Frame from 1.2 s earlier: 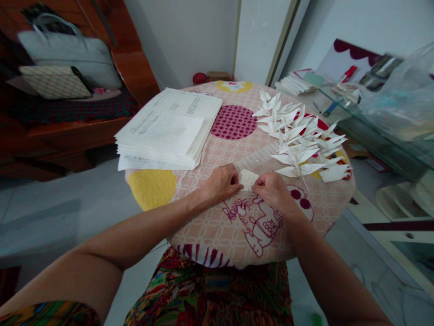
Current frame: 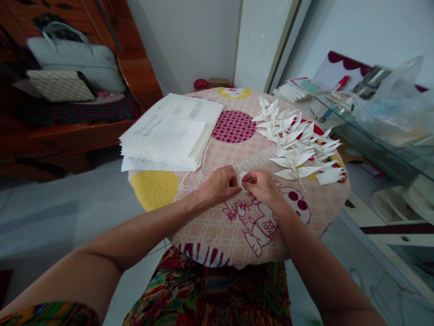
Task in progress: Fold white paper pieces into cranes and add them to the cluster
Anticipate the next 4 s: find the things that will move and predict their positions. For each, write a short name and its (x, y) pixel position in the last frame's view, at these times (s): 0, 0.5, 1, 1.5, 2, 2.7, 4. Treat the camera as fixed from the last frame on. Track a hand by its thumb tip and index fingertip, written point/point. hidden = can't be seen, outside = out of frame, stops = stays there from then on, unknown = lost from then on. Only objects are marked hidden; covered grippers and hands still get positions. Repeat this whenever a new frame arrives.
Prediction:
small folded white paper: (241, 179) (237, 183) (235, 183) (235, 182) (236, 181) (243, 182) (243, 168)
left hand: (236, 187)/(234, 189) (225, 191)/(226, 193) (224, 190)/(225, 194) (226, 186)/(227, 186) (230, 188)/(230, 186) (236, 181)/(237, 175) (242, 161)/(240, 171)
right hand: (244, 185)/(242, 185) (241, 188)/(242, 185) (235, 190)/(240, 186) (234, 187)/(239, 186) (236, 186)/(239, 186) (253, 189)/(255, 185) (252, 161)/(250, 166)

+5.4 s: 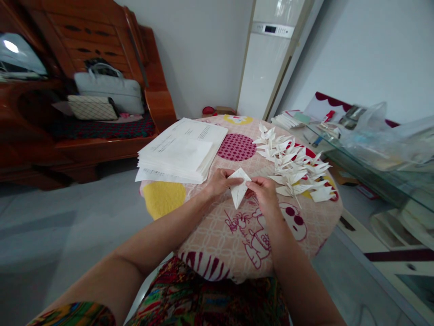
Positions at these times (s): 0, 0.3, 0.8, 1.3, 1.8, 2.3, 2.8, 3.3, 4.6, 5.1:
small folded white paper: (239, 186) (241, 185) (241, 182) (244, 183) (244, 188) (247, 191) (244, 191) (244, 189) (242, 195) (243, 193)
left hand: (244, 181)/(242, 183) (246, 179)/(244, 182) (245, 175)/(242, 180) (244, 178)/(243, 170) (242, 177)/(242, 178) (244, 187)/(252, 181) (245, 181)/(241, 180) (248, 179)/(242, 182) stops
right hand: (246, 182)/(247, 185) (250, 179)/(250, 184) (240, 184)/(243, 192) (242, 185)/(240, 186) (243, 184)/(243, 188) (245, 183)/(246, 188) (240, 186)/(243, 193) (241, 184)/(240, 189) (248, 182)/(249, 186) (256, 180)/(254, 180)

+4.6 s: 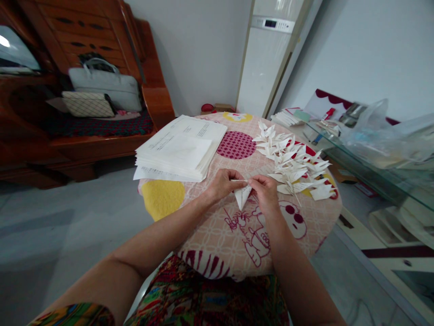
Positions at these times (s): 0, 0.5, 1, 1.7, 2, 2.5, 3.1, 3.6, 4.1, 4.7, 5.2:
small folded white paper: (242, 194) (243, 191) (243, 190) (243, 192) (245, 192) (247, 189) (245, 174) (242, 172) (241, 172) (244, 172) (238, 169)
left hand: (247, 184)/(243, 185) (248, 183)/(242, 184) (243, 178)/(239, 182) (242, 181)/(238, 184) (241, 182)/(240, 183) (238, 182)/(243, 179) (246, 164)/(239, 167) (244, 161)/(237, 168) (241, 160)/(234, 167) (242, 172)/(242, 163) (234, 164)/(236, 162)
right hand: (248, 181)/(249, 184) (256, 178)/(254, 178) (247, 180)/(247, 183) (246, 182)/(246, 184) (248, 180)/(249, 184) (250, 178)/(251, 182) (246, 161)/(249, 167) (243, 161)/(244, 167) (239, 165)/(239, 170) (244, 165)/(242, 173) (239, 172)/(242, 160)

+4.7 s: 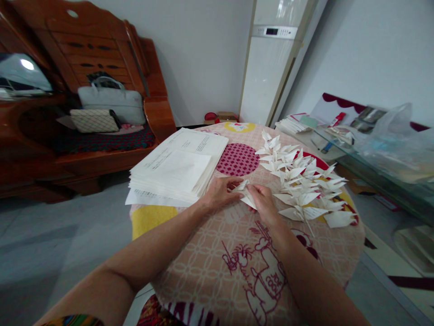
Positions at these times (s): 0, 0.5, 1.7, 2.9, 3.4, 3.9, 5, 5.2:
small folded white paper: (246, 194) (240, 190) (242, 185) (242, 186) (242, 190) (246, 192) (239, 191) (236, 191)
left hand: (244, 195)/(244, 182) (236, 184)/(237, 181) (235, 181)/(235, 183) (236, 191)/(237, 179) (233, 198)/(238, 179) (236, 196)/(245, 197) (227, 195)/(234, 191) (231, 190)/(235, 191)
right hand: (247, 185)/(244, 194) (241, 193)/(244, 179) (251, 187)/(246, 184) (248, 195)/(243, 185) (249, 194)/(250, 193) (254, 195)/(253, 195) (245, 193)/(245, 199) (242, 192)/(242, 200)

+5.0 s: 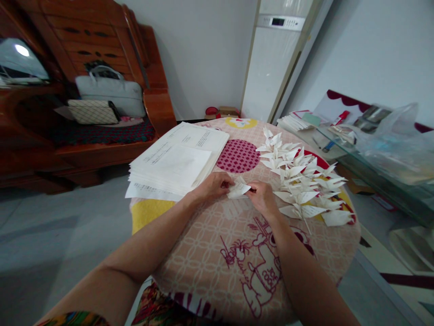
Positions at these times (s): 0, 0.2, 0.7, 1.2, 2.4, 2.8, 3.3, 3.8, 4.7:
left hand: (226, 191)/(234, 187) (230, 186)/(234, 188) (240, 193)/(239, 192) (239, 193)/(240, 192) (239, 187)/(230, 192) (226, 180)/(225, 185) (226, 179)/(222, 188) (228, 177)/(224, 188) (224, 191)/(231, 189)
right hand: (245, 190)/(244, 196) (241, 189)/(241, 196) (246, 190)/(240, 191) (246, 190)/(239, 187) (239, 192)/(234, 194) (235, 195)/(232, 197) (240, 198)/(228, 201) (228, 202)/(230, 202) (231, 200)/(231, 205)

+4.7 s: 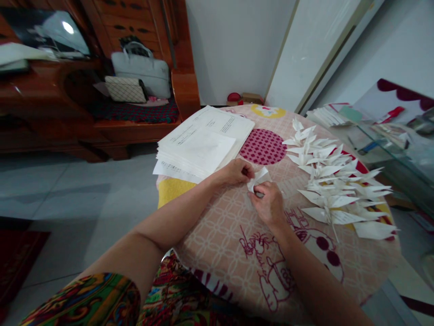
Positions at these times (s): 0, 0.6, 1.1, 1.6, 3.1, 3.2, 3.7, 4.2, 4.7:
small folded white paper: (258, 178) (257, 175) (254, 173) (252, 173) (261, 185) (261, 186) (261, 188) (260, 189) (258, 192)
left hand: (245, 180)/(253, 179) (254, 160)/(252, 175) (247, 169)/(245, 171) (246, 168)/(246, 167) (256, 181)/(255, 178) (256, 181)/(255, 177) (254, 178)/(266, 184) (249, 190)/(256, 193) (255, 191)/(254, 191)
right hand: (251, 191)/(251, 196) (249, 190)/(248, 196) (246, 187)/(248, 190) (262, 171)/(259, 172) (261, 197)/(262, 200) (257, 206)/(262, 209) (258, 202)/(259, 207) (258, 201)/(260, 208) (261, 200)/(261, 204)

